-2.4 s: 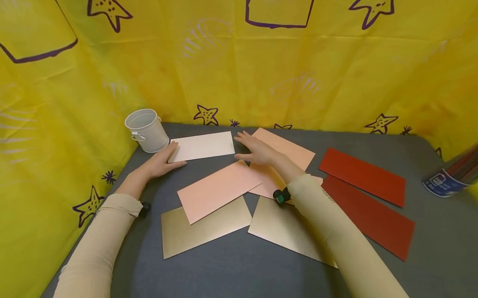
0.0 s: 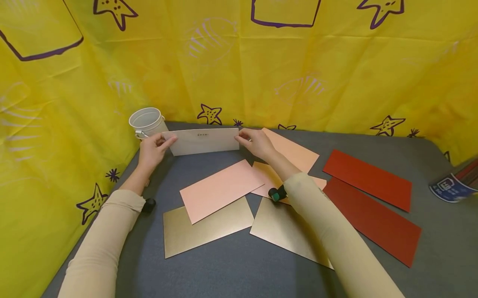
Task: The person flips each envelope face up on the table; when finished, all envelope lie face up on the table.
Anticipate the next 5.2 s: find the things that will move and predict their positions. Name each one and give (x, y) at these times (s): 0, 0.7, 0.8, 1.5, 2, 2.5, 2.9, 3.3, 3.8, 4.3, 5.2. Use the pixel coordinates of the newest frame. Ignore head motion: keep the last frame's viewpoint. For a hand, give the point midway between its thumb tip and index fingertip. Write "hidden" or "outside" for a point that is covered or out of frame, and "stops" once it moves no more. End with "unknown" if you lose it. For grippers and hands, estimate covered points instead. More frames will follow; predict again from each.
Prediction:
left hand: (167, 142) (171, 145) (171, 146) (172, 149) (170, 152) (170, 152) (171, 152) (171, 152) (171, 152) (196, 143) (252, 146)
right hand: (233, 139) (233, 146) (233, 147) (231, 151) (232, 152) (232, 152) (232, 154) (233, 148) (234, 148) (264, 139) unknown

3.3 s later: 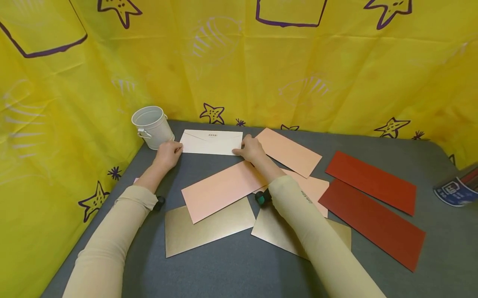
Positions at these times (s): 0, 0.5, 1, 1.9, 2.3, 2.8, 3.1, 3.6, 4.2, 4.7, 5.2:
left hand: (173, 151) (173, 151) (198, 142) (255, 146) (258, 146) (258, 148) (258, 148) (258, 149) (258, 143) (257, 138) (253, 144)
right hand: (235, 148) (237, 148) (267, 139) unknown

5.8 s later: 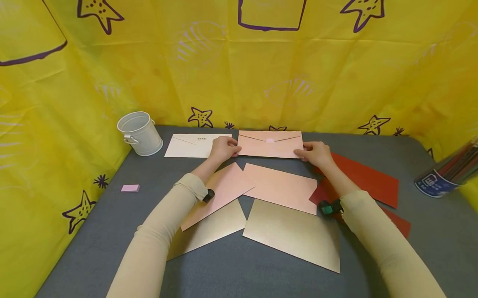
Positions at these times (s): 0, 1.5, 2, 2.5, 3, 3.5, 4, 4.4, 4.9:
red envelope: (361, 177) (361, 177) (361, 177) (361, 177) (361, 177) (361, 177) (351, 172) stops
left hand: (236, 146) (234, 150) (234, 150) (260, 154) (304, 172) (320, 169) (318, 169) (316, 167) (320, 155)
right hand: (296, 149) (292, 150) (292, 150) (319, 149) (355, 173) (378, 187) (377, 186) (378, 187) (391, 180)

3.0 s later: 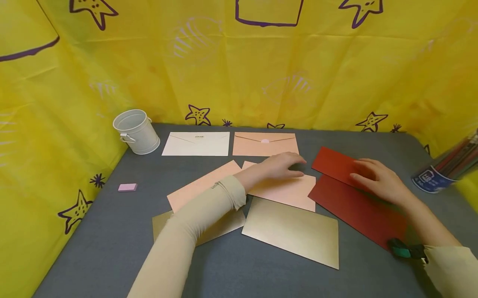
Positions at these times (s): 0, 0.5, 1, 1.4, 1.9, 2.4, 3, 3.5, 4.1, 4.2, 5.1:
red envelope: (347, 170) (347, 170) (351, 170) (350, 168) (352, 167) (354, 166) (347, 154) (341, 147) stops
left hand: (303, 169) (319, 166) (316, 166) (314, 165) (318, 153) (311, 157) (307, 157) (311, 156) (315, 159) (315, 159) (310, 161)
right hand: (353, 170) (376, 183) (375, 183) (376, 184) (389, 177) (384, 182) (378, 168) (375, 153) stops

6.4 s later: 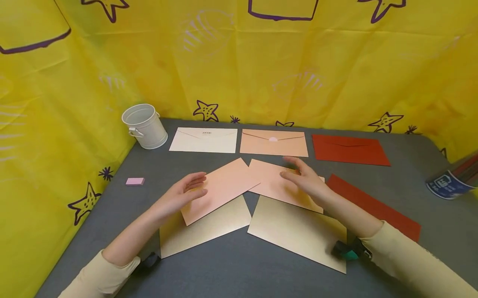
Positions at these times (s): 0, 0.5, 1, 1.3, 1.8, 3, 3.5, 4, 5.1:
pink envelope: (218, 190) (218, 189) (219, 188) (219, 189) (218, 189) (207, 178) (204, 176) (196, 171) (195, 174)
left hand: (203, 183) (190, 198) (189, 205) (191, 206) (191, 207) (170, 184) (166, 187) (154, 171) (161, 178)
right hand: (281, 165) (255, 178) (244, 180) (242, 181) (243, 183) (244, 176) (241, 180) (229, 168) (223, 179)

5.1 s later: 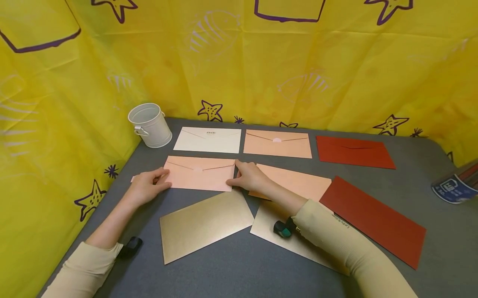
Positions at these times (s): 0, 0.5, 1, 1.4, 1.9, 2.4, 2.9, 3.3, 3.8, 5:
dark red envelope: (375, 219) (375, 219) (375, 219) (375, 219) (375, 219) (385, 213) (392, 221) (393, 218) (396, 214) (396, 210)
left hand: (165, 176) (166, 177) (193, 176) (238, 187) (259, 189) (260, 188) (260, 189) (260, 188) (258, 182) (249, 178)
right hand: (227, 179) (227, 178) (248, 167) (283, 181) (310, 197) (319, 197) (328, 200) (326, 201) (323, 200) (320, 194)

